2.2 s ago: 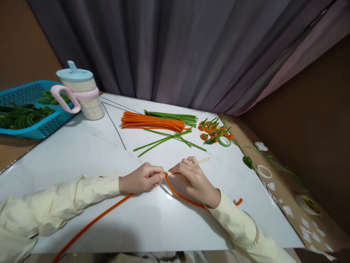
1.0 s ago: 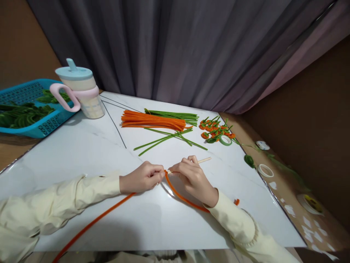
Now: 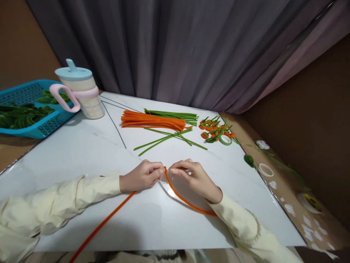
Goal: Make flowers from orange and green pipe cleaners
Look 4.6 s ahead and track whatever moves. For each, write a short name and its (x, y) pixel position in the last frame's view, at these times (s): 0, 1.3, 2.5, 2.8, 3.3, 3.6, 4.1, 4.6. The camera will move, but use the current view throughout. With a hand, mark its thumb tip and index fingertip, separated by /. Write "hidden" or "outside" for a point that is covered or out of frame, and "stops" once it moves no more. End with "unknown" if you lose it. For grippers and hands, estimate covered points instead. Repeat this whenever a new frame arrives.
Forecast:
right hand: (171, 170)/(169, 173) (171, 175)/(168, 178) (170, 172)/(168, 177) (170, 173)/(168, 178) (177, 174)/(166, 159) (173, 175)/(161, 166) (172, 175)/(164, 175) (173, 175)/(165, 176)

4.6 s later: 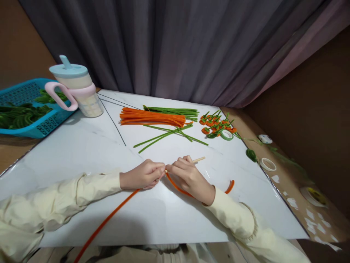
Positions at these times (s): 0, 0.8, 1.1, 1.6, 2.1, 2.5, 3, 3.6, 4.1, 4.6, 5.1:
thin wooden stick: (185, 164) (188, 163) (188, 164) (189, 162) (188, 160) (189, 162) (190, 160) (188, 155) stops
left hand: (169, 170)/(157, 179) (167, 162)/(163, 175) (162, 165)/(164, 165) (160, 172)/(164, 167) (161, 175)/(160, 172) (160, 175)/(160, 173) (160, 176)/(159, 175) (158, 177)/(157, 175) stops
right hand: (173, 171)/(165, 173) (175, 167)/(167, 168) (172, 167)/(167, 168) (173, 165)/(168, 166) (172, 166)/(167, 166) (170, 166)/(167, 166) (168, 167)/(167, 168) (174, 161)/(170, 166) (172, 163)/(168, 168) (168, 165)/(167, 170) (168, 166)/(170, 172)

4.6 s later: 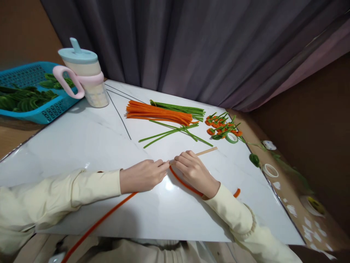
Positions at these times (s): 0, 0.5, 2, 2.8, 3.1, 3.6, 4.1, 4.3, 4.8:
long orange pipe cleaner: (170, 166) (170, 166) (167, 166) (168, 166) (169, 167) (171, 168) (171, 169) (173, 173) (172, 167)
thin wooden stick: (194, 155) (194, 155) (184, 149) (194, 154) (193, 153) (193, 155) (192, 156) (193, 154) (188, 168)
left hand: (162, 174)/(162, 173) (161, 174)/(162, 173) (162, 171)/(159, 173) (163, 171)/(162, 170) (162, 171)/(164, 170) (161, 177)/(161, 177) (160, 176)/(163, 178) (159, 178)/(166, 179) (166, 174)/(165, 171)
right hand: (175, 163)/(172, 168) (174, 164)/(175, 170) (165, 164)/(173, 170) (178, 159)/(174, 166) (181, 160)/(171, 166) (182, 162)/(171, 168) (181, 163)/(170, 169) (180, 161)/(171, 166) (173, 175)/(172, 168)

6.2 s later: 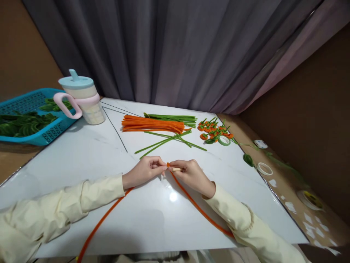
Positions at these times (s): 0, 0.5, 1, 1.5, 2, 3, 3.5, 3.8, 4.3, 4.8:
thin wooden stick: (180, 169) (181, 172) (183, 172) (186, 173) (186, 173) (184, 175) (187, 172) (184, 173) (183, 174) (187, 171)
left hand: (169, 168)/(166, 172) (168, 168)/(165, 174) (165, 169)/(165, 173) (163, 169)/(165, 172) (162, 172)/(169, 169) (163, 180)/(169, 176) (162, 173)/(168, 170) (161, 170)/(167, 167) (159, 174)/(172, 165) (157, 172)/(168, 167)
right hand: (175, 170)/(166, 168) (174, 171)/(166, 173) (172, 171)/(166, 173) (170, 170)/(166, 172) (169, 171)/(168, 173) (167, 178)/(169, 177) (171, 173)/(170, 172) stops

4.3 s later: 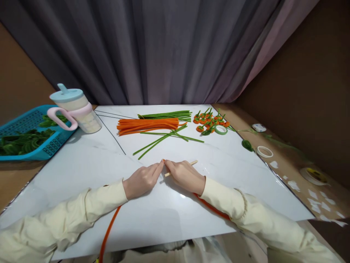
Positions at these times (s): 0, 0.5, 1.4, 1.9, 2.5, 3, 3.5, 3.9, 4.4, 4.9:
long orange pipe cleaner: (164, 161) (164, 162) (165, 171) (164, 165) (181, 121) (197, 144) (191, 145) (182, 147) (182, 150) (181, 148)
thin wooden stick: (181, 168) (184, 164) (184, 166) (187, 160) (204, 142) (202, 152) (194, 152) (183, 151) (182, 155) (182, 151)
left hand: (157, 171)/(168, 160) (155, 169)/(165, 164) (162, 172)/(166, 176) (163, 165)/(162, 172) (183, 124)/(182, 124) (197, 145)/(195, 149) (189, 144)/(189, 150) (181, 149)/(179, 154) (180, 156)/(183, 157) (180, 150)/(178, 154)
right hand: (170, 171)/(167, 169) (169, 169)/(168, 167) (177, 171)/(166, 171) (171, 164)/(168, 162) (205, 146)/(192, 140) (202, 152)/(188, 148) (190, 150)/(186, 160) (181, 154)/(180, 162) (179, 154)/(183, 169) (180, 150)/(177, 160)

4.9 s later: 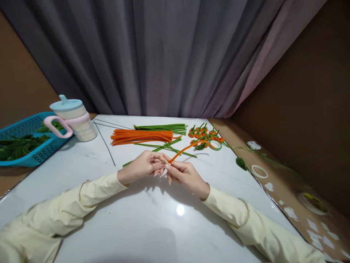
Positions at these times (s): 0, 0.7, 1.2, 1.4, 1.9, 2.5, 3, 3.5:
long orange pipe cleaner: (168, 163) (171, 162) (169, 159) (169, 161) (170, 158) (170, 172) (169, 164) (170, 162)
thin wooden stick: (169, 167) (174, 169) (180, 173) (179, 175) (180, 173) (178, 181) (178, 179) (179, 177)
left hand: (168, 165)/(166, 170) (171, 166)/(168, 174) (169, 165)/(169, 172) (168, 166)/(167, 174) (172, 162)/(167, 171) (168, 177)/(164, 187) (168, 169)/(162, 180) (168, 165)/(168, 174)
right hand: (167, 166)/(164, 176) (170, 164)/(172, 180) (174, 161)/(171, 169) (173, 164)/(165, 162) (173, 160)/(171, 173) (174, 172)/(172, 186) (171, 164)/(167, 173) (173, 162)/(170, 176)

